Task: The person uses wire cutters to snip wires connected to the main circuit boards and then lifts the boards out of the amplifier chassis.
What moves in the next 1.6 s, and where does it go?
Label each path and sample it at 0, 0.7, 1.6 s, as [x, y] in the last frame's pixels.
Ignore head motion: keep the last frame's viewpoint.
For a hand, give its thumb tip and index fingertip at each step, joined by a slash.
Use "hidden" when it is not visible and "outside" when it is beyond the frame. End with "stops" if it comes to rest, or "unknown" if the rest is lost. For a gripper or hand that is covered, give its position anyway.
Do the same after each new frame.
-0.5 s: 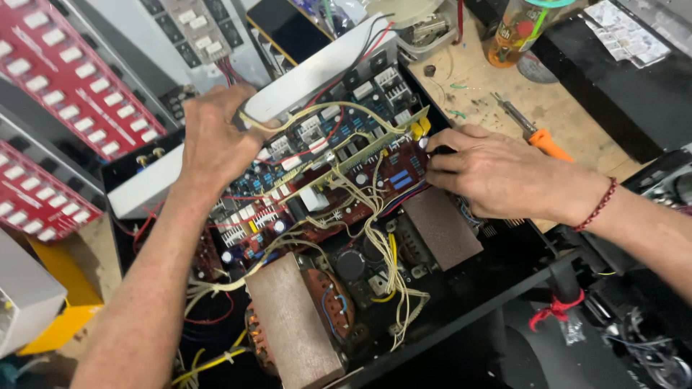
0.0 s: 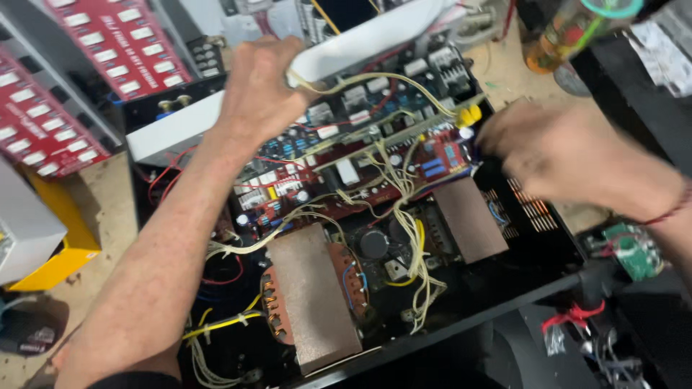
amplifier circuit board with white heatsink: [373, 89] [375, 92] [358, 101]
right hand: [512, 159]/[503, 150] [382, 184]/[398, 196] [389, 144]/[388, 164]

